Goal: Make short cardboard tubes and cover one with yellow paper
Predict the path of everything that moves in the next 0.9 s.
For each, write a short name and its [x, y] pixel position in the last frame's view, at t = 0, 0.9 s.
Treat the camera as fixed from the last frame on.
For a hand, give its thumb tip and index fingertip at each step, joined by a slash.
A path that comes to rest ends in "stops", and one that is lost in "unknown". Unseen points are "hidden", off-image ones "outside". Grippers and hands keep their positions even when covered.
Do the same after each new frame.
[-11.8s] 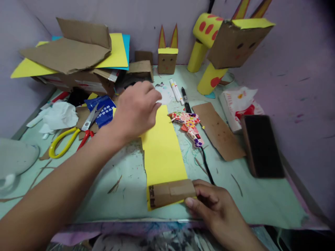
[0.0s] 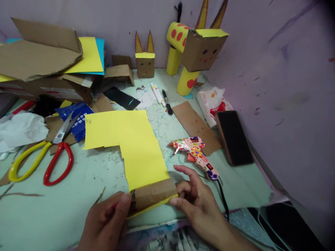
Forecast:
left hand: [131, 191]/[123, 223] [136, 197]/[129, 221]

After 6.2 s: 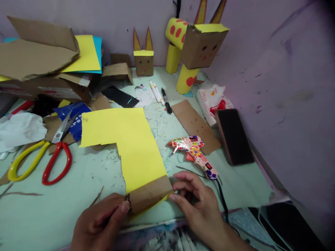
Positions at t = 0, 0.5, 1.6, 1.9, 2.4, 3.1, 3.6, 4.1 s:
left hand: [132, 202]/[120, 226] [129, 224]/[130, 219] [129, 209]/[124, 203] [128, 209]/[124, 203] [129, 207]/[124, 203] [126, 212]/[123, 195] [126, 209]/[122, 194] [121, 223]/[122, 217]
right hand: [172, 192]/[172, 178] [173, 192]/[173, 179] [173, 198]/[168, 195] [171, 195]/[171, 189] [155, 208]/[163, 178] [156, 200]/[164, 176] [168, 189]/[172, 172] [192, 183]/[196, 170]

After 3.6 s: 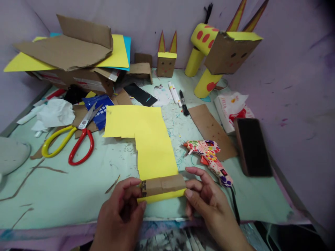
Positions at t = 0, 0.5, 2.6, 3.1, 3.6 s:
left hand: [143, 197]/[139, 183] [135, 210]/[137, 205] [134, 210]/[141, 221] [133, 209]/[138, 220] [140, 207]/[141, 208]
right hand: [184, 186]/[186, 172] [207, 185]/[210, 174] unknown

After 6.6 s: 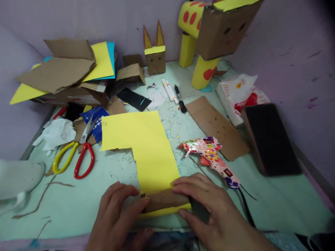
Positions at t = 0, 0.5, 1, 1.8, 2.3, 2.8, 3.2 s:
L-shaped yellow paper sheet: [150, 149] [148, 148] [147, 150] stops
left hand: [141, 216]/[147, 202] [145, 207]/[152, 198] [142, 213]/[150, 198] [139, 125]/[139, 122] [144, 114]/[146, 117] [149, 222]/[150, 202] [140, 215]/[146, 200]
right hand: [186, 209]/[173, 191] [176, 205]/[170, 190] [175, 201]/[170, 190] [171, 213]/[167, 194] [169, 218]/[165, 195] [170, 216]/[165, 192] [171, 215]/[164, 190]

